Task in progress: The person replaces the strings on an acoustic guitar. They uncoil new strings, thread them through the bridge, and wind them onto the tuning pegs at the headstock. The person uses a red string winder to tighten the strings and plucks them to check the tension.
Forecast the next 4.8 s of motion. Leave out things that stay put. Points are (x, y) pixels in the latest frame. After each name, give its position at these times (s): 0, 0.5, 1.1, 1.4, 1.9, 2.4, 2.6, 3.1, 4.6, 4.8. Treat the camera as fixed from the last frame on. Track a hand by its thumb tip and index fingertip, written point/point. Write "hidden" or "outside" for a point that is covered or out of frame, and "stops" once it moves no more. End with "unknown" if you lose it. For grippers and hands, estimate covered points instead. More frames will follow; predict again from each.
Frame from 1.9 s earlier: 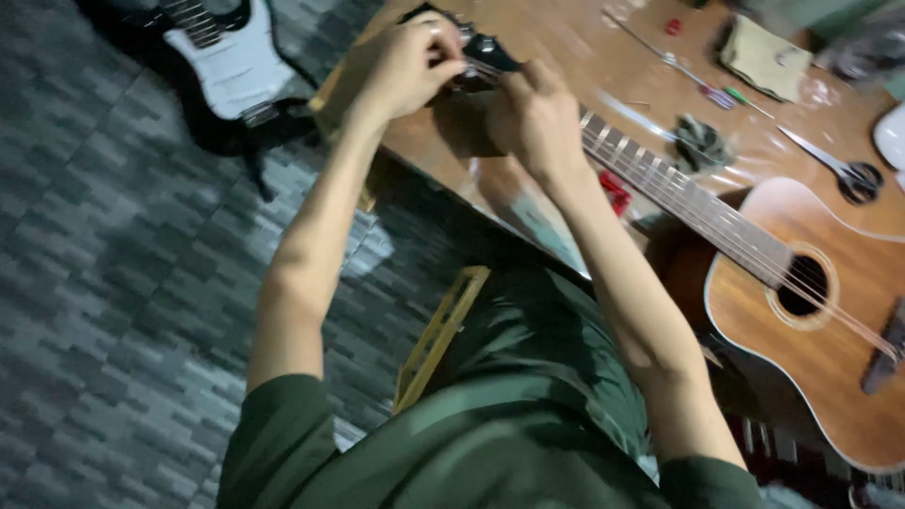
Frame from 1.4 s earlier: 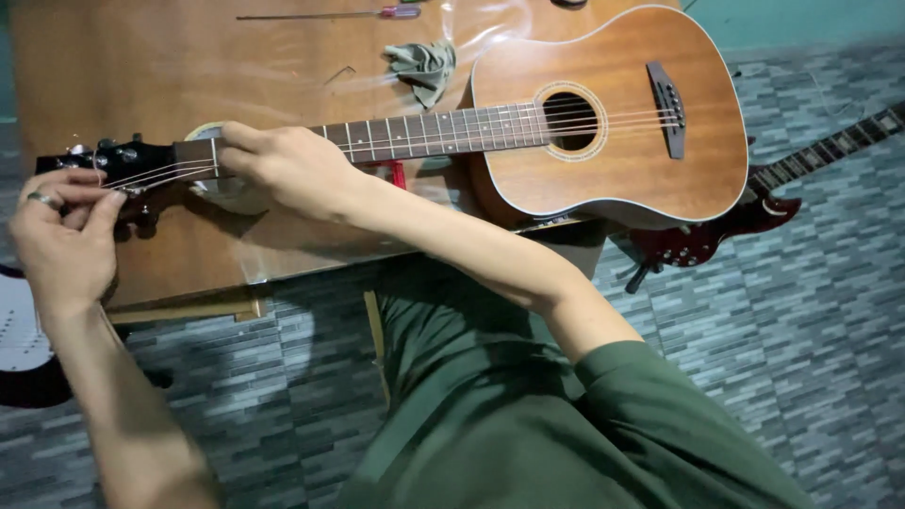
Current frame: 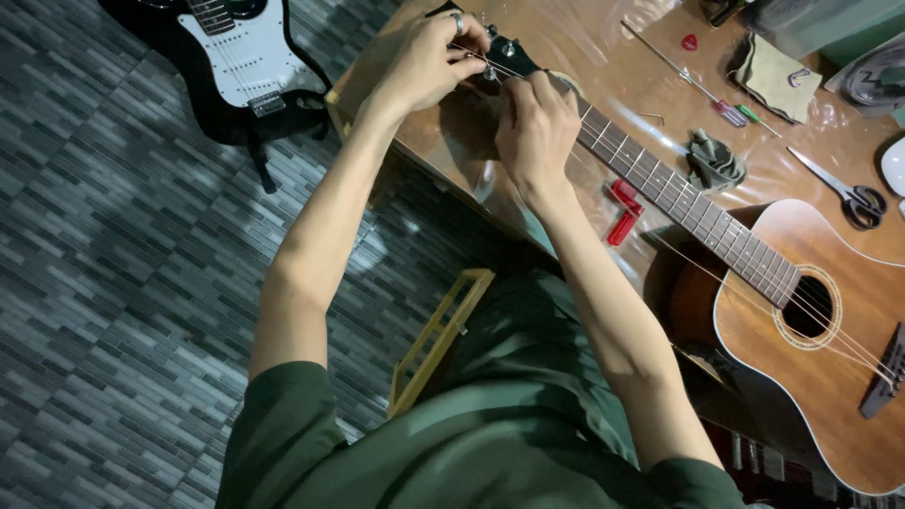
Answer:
red string winder: (624, 213) (624, 213) (624, 213) (624, 213) (624, 213) (624, 213) (624, 213) (624, 213) (456, 97) (468, 94)
bronze guitar string: (679, 252) (681, 220) (680, 203) (681, 205) (698, 218) (694, 219) (697, 216) (712, 214) (702, 211) (702, 212)
left hand: (483, 60)/(486, 47) (485, 59)/(484, 48) (487, 60)/(478, 57) (485, 57)/(472, 60) (487, 58)/(478, 60) (486, 58)/(478, 59) (487, 58)/(484, 55) (612, 233)/(607, 218) (447, 87)/(450, 110) (455, 88)/(455, 105)
right hand: (514, 89)/(505, 88) (511, 82)/(502, 87) (566, 96)/(561, 97) (576, 116)/(561, 101) (553, 107)/(545, 100) (559, 106)/(551, 96) (560, 116)/(546, 94) (595, 131)/(538, 101) (594, 136)/(551, 92) (595, 138)/(551, 92)

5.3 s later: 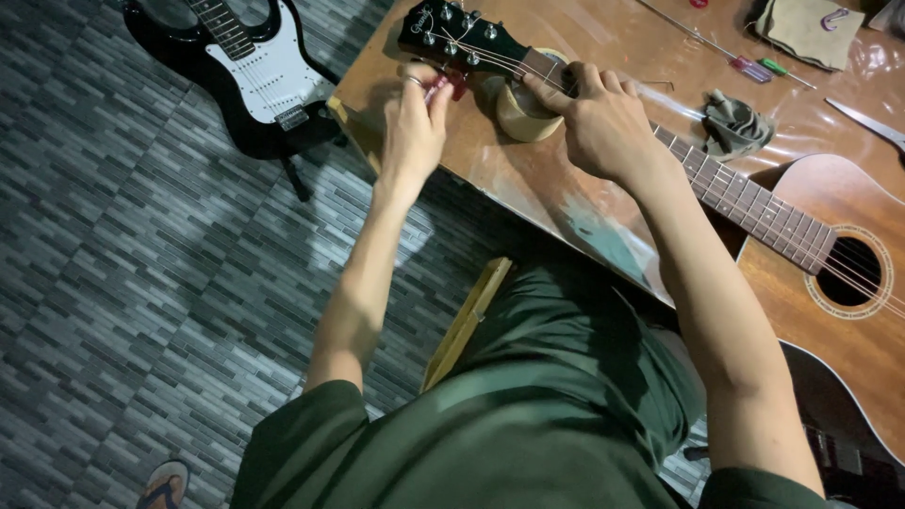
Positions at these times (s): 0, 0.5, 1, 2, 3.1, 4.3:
red string winder: (444, 86) (446, 86) (446, 82) (436, 107) (456, 88) (454, 89)
left hand: (448, 91)/(441, 89) (447, 89)/(440, 88) (431, 99)/(428, 88) (446, 105)/(442, 104) (453, 94)/(457, 112) (464, 107)/(460, 126)

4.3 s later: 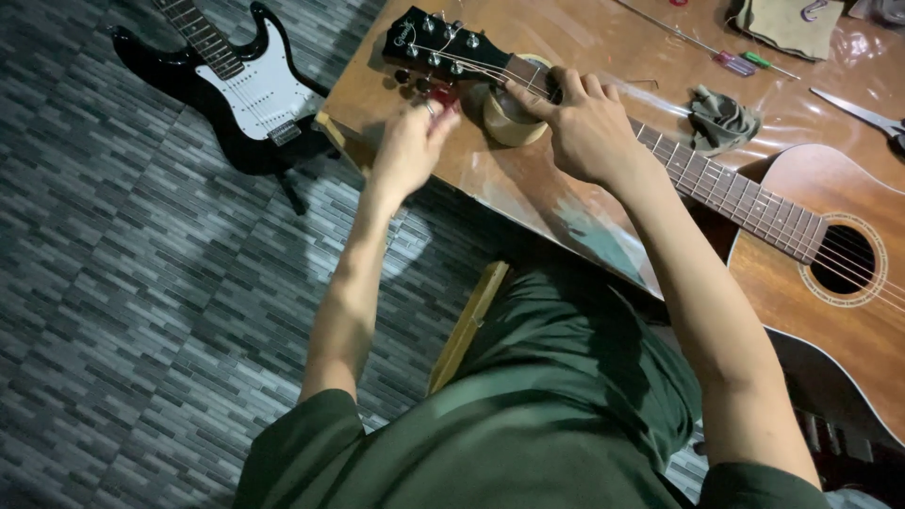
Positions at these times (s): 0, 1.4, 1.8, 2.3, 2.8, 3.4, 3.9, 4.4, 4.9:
red string winder: (440, 98) (428, 95) (418, 99) (423, 99) (425, 97) (429, 98) (437, 91) stops
left hand: (451, 115)/(448, 134) (420, 98)/(428, 120) (398, 87)/(410, 108) (403, 91)/(415, 112) (405, 89)/(415, 112) (410, 90)/(418, 113) (419, 92)/(423, 105) (429, 79)/(434, 101) (420, 70)/(416, 86)
right hand: (561, 123)/(509, 82) (769, 278)/(801, 238) (880, 316)/outside outside outside outside outside (833, 213)/(858, 201) (665, 182)/(710, 140)

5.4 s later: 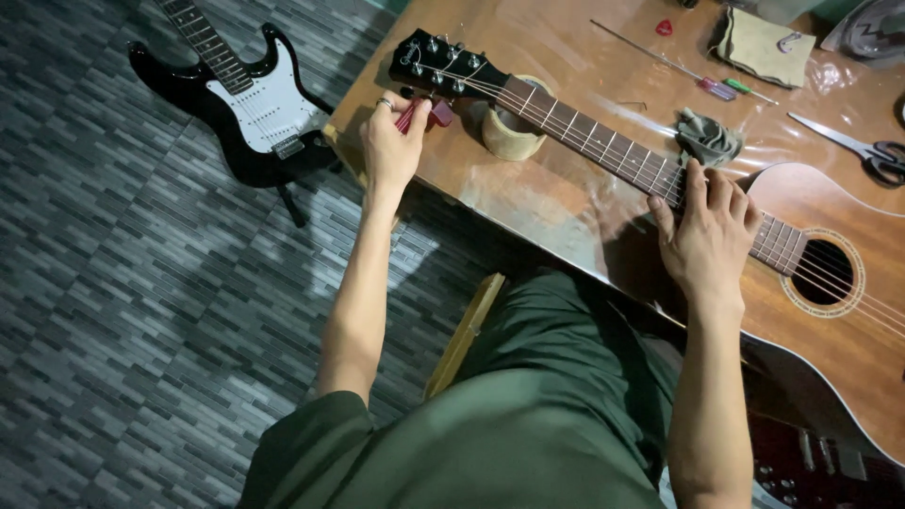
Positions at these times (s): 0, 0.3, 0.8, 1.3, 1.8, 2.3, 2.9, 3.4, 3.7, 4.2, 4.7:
red string winder: (423, 115) (401, 135) (578, 180) (606, 188) (594, 190) stops
bronze guitar string: (662, 189) (662, 189) (679, 203) (685, 204) hidden hidden hidden hidden hidden hidden hidden
left hand: (426, 104)/(414, 116) (400, 124)/(405, 142) (590, 179)/(578, 189) (622, 192)/(603, 196) (562, 192)/(560, 191) (453, 116)/(447, 103) (418, 107)/(420, 106) (429, 99)/(427, 113) (403, 101)/(398, 93) (394, 88)/(407, 103) (395, 91)/(407, 99)
right hand: (655, 198)/(695, 162) (668, 202)/(689, 162) (692, 208)/(703, 183) (696, 211)/(703, 178) (732, 221)/(739, 191) (795, 264)/(805, 238) (800, 259)/(806, 237) (808, 267)/(813, 251) (810, 262)/(814, 249) (827, 246)/(825, 249) (832, 215)/(843, 221)

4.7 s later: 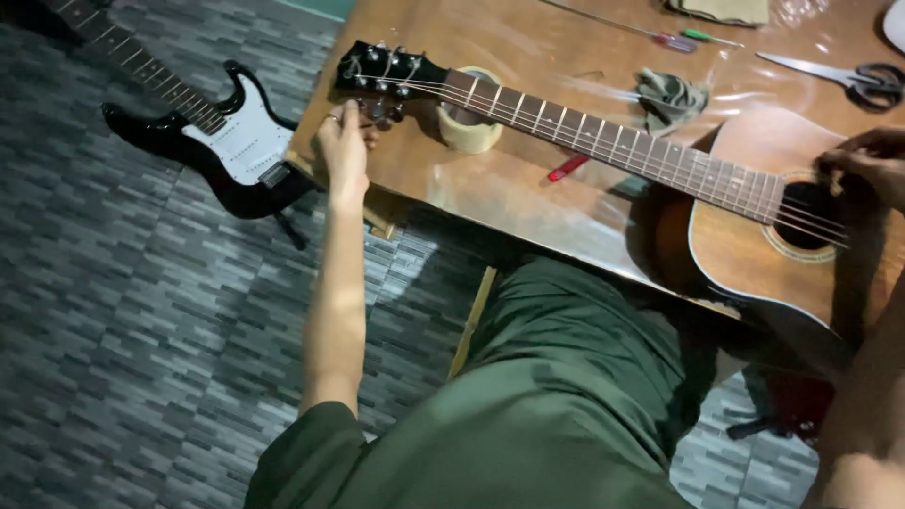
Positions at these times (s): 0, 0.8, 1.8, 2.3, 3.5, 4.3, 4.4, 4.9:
left hand: (350, 103)/(364, 109) (385, 29)/(379, 54) (390, 47)/(392, 58) (379, 50)/(387, 57) (415, 45)/(399, 49) (413, 70)/(389, 70) (409, 67)/(392, 56) (405, 53)/(409, 69)
right hand: (821, 149)/(834, 153) (776, 183)/(800, 151) (774, 181)/(797, 148) (772, 182)/(794, 149) (776, 184)/(802, 148) (782, 179)/(808, 151) (785, 181)/(807, 152) (796, 188)/(801, 185)

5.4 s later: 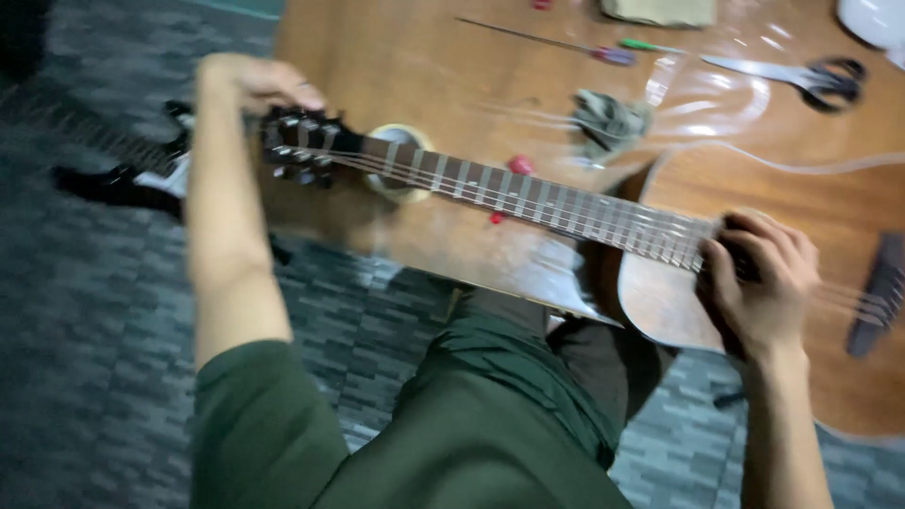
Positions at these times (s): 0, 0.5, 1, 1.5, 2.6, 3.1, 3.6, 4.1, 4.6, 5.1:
left hand: (315, 106)/(326, 122) (339, 116)/(308, 109) (352, 126)/(324, 120) (352, 127)/(352, 118) (349, 128)/(335, 121) (351, 122)/(335, 101) (343, 122)/(328, 121) (346, 126)/(328, 119) (352, 123)/(330, 73) (346, 117)/(335, 121)
right hand: (711, 237)/(720, 238) (705, 240)/(723, 239) (706, 239)/(731, 232) (704, 237)/(726, 230) (706, 234)/(718, 229) (705, 234)/(717, 231) (704, 233)/(717, 231) (712, 231)/(722, 228) (713, 234)/(732, 227) (715, 234)/(739, 236)

